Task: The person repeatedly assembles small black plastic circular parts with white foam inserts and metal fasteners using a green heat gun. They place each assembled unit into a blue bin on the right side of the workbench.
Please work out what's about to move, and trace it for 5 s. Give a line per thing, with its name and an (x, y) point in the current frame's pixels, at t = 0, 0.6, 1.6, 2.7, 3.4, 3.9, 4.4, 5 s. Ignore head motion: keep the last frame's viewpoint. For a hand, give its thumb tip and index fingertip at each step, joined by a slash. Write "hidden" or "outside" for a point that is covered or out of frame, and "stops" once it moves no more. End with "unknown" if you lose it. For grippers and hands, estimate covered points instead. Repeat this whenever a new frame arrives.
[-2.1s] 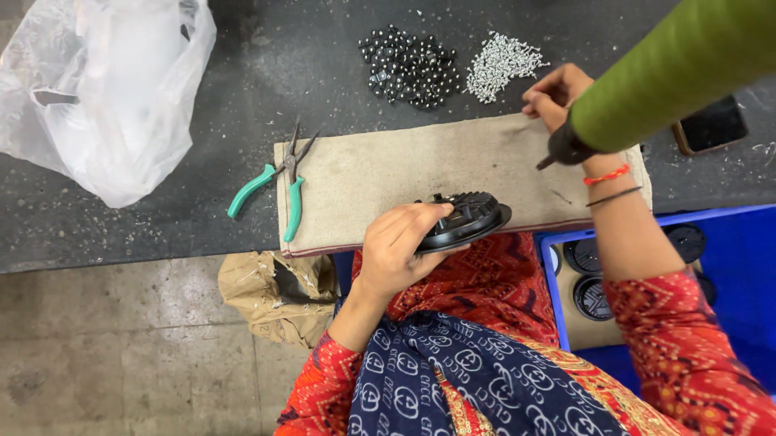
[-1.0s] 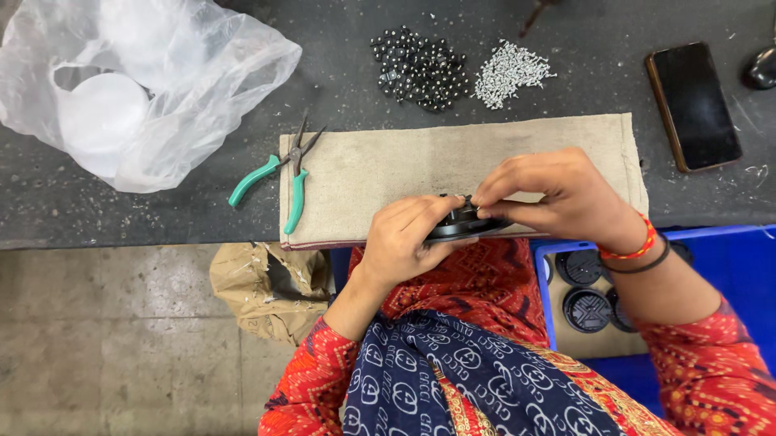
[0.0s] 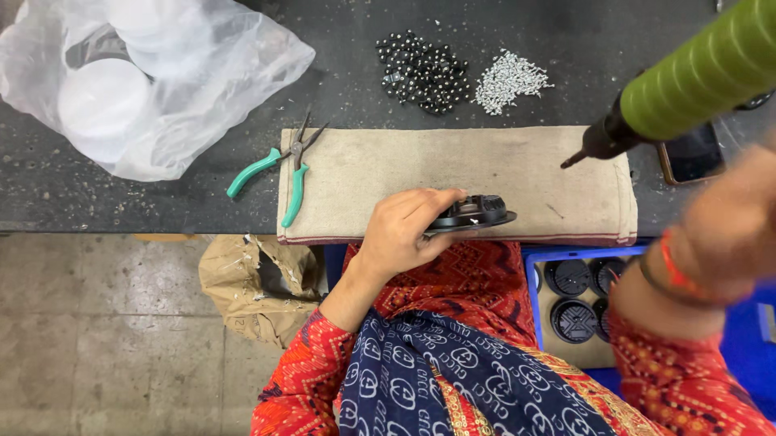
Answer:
green electric screwdriver: (691, 82) (668, 159) (642, 175) (649, 75) (594, 6) stops
left hand: (449, 231)/(458, 193) (457, 232)/(463, 193) (466, 234)/(462, 194) (464, 231)/(459, 196) (460, 234)/(464, 201) (457, 237)/(460, 202) (459, 236)/(460, 201) (452, 233)/(458, 198)
right hand: (619, 175)/(644, 130) (610, 178)/(615, 152) (583, 195)/(591, 164) (582, 145)/(641, 83) (503, 236)/(483, 228) (498, 239)/(474, 230) (493, 239)/(471, 232) (496, 236)/(483, 222)

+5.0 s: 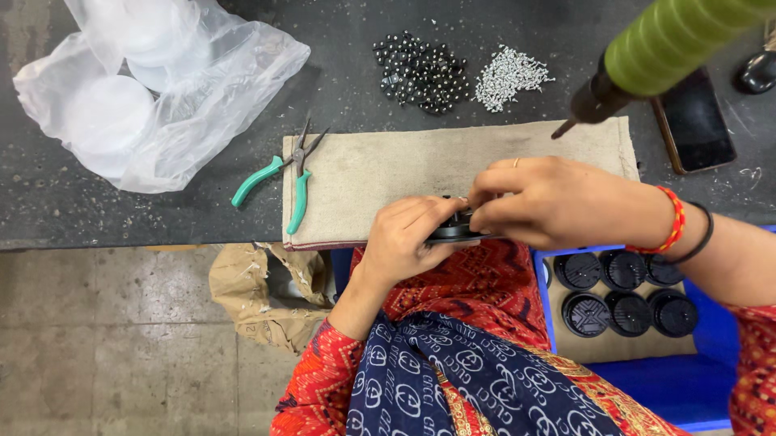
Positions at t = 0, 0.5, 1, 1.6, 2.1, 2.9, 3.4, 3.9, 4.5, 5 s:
green electric screwdriver: (667, 48) (667, 48) (618, 34) (662, 137) (660, 145) outside stops
round black plastic housing: (458, 225) (466, 223) (463, 216) (464, 212) (468, 213) (468, 225) outside outside outside outside
left hand: (453, 238)/(456, 203) (458, 237)/(456, 201) (451, 229)/(450, 192) (453, 227)/(451, 188) (458, 228)/(457, 188) (453, 212)/(448, 182) (481, 214)/(475, 192) (481, 216)/(476, 199) (445, 148)/(437, 132) (466, 181)/(447, 187)
right hand: (496, 240)/(482, 227) (501, 186)/(497, 174) (572, 34)/(598, 4) (569, 164)/(592, 135) (537, 180)/(575, 138) (509, 236)/(519, 180) outside outside (736, 174)/(743, 167) outside

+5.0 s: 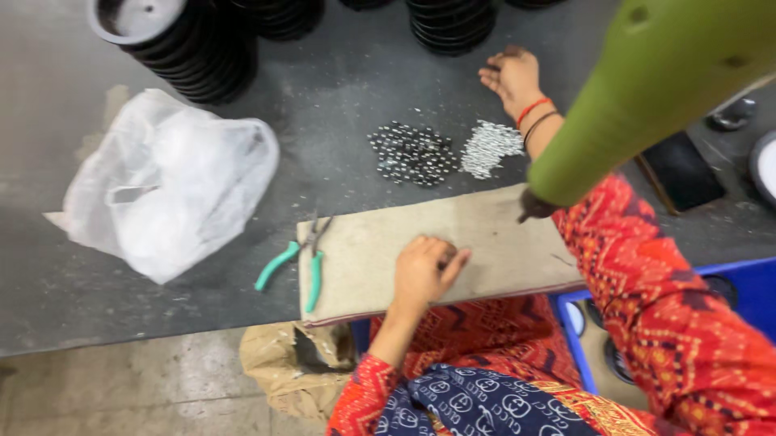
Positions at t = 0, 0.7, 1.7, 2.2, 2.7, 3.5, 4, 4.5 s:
green electric screwdriver: (649, 85) (649, 85) (649, 85) (588, 172) (564, 181) (534, 179) (537, 188) (543, 185)
round black plastic housing: hidden outside (426, 60) (452, 270) (448, 274) (441, 278) stops
stack of round black housings: (451, 22) (460, 27) (473, 130) (473, 130) (473, 130) hidden hidden hidden
left hand: (469, 255)/(452, 261) (468, 255)/(449, 262) (414, 54)/(401, 45) (467, 333)/(475, 332) (422, 267)/(410, 253) (400, 185)/(386, 186) (387, 186)/(386, 178) (439, 244)/(436, 236)
right hand: (497, 55)/(498, 43) (499, 66)/(499, 42) (577, 186)/(577, 180) (639, 142)/(618, 110) (476, 217)/(491, 206) (458, 211)/(475, 203) (451, 220)/(468, 212) (473, 210)/(493, 194)

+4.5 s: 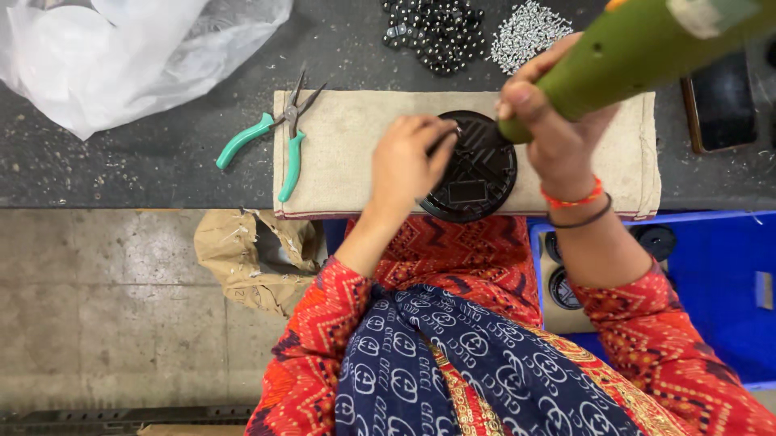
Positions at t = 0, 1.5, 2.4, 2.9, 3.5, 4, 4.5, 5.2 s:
green electric screwdriver: (630, 51) (645, 61) (630, 60) (622, 59) (622, 65) (686, 11) outside outside
round black plastic housing: (463, 166) (464, 166) (463, 165) (460, 167) (459, 171) (465, 194) (468, 136) (452, 132)
left hand: (452, 134)/(451, 124) (455, 162)/(462, 151) (457, 158)/(461, 149) (434, 146)/(433, 129) (435, 150)/(434, 133) (450, 246)/(461, 186) (436, 117)/(422, 104) (102, 41)/(101, 40)
right hand: (518, 83)/(547, 66) (531, 88)/(558, 76) (507, 88)/(534, 77) (510, 84)/(539, 68) (493, 112)/(526, 83) (601, 31)/(626, 2) (684, 76)/(648, 65) (582, 134)/(576, 137)

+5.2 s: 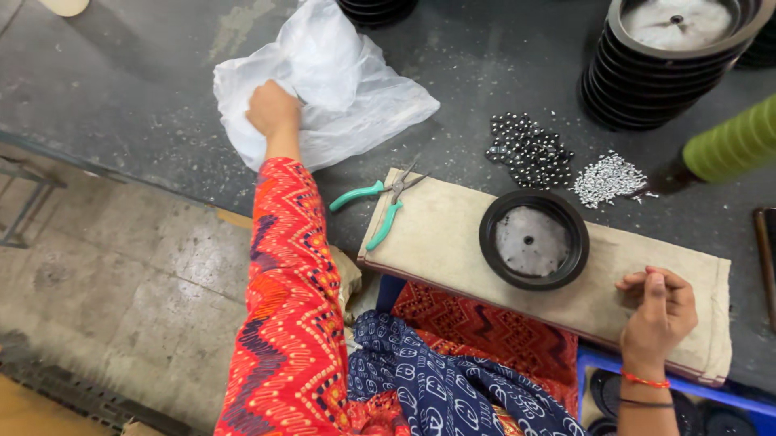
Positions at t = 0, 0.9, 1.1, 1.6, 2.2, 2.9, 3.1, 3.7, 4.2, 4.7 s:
round black plastic housing: (533, 240) (533, 240) (533, 240) (533, 240) (533, 240) (552, 243) (559, 266) (563, 273) (564, 277) (555, 287)
white round disc insert: hidden (259, 97) (264, 100) (278, 71) (542, 280) (554, 278) (575, 283) (578, 285) (581, 287) hidden
left hand: (281, 97)/(279, 95) (274, 93)/(239, 88) (288, 105)/(231, 92) (288, 72)/(261, 57) (516, 292)/(525, 276) (549, 253)/(557, 230) (571, 298)/(581, 246) (561, 301)/(571, 253) (561, 310)/(573, 260) (556, 306)/(572, 260)
right hand: (657, 274)/(650, 275) (653, 278)/(645, 275) (654, 277)/(645, 275) (654, 272)/(647, 271) (581, 290)/(594, 265) (580, 285)/(590, 270) (592, 290)/(611, 272) (578, 293)/(616, 277) (575, 291)/(614, 279) (572, 301)/(582, 269)

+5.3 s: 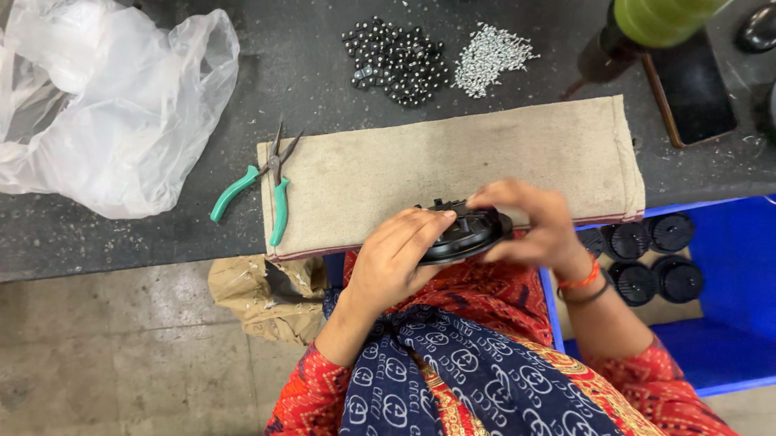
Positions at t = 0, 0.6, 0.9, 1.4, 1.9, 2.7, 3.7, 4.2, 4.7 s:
green electric screwdriver: (649, 24) (649, 24) (649, 24) (649, 24) (649, 24) (643, 152) (668, 92) outside hidden
round black plastic housing: (461, 234) (470, 224) (469, 226) (455, 231) (464, 224) (464, 215) (469, 212) (449, 217) (452, 229)
left hand: (446, 259)/(448, 214) (464, 248)/(458, 205) (458, 249)/(456, 208) (465, 253)/(447, 210) (461, 249)/(448, 202) (448, 238)/(447, 195) (459, 240)/(449, 196) (385, 228)/(393, 198) (447, 256)/(435, 212)
right hand: (489, 246)/(485, 201) (490, 80)/(495, 78) (504, 137)/(502, 127) (488, 244)/(463, 240) (518, 208)/(498, 177) (593, 164)/(599, 138) (548, 194)/(559, 127) (459, 246)/(466, 212) (467, 239)/(462, 207)

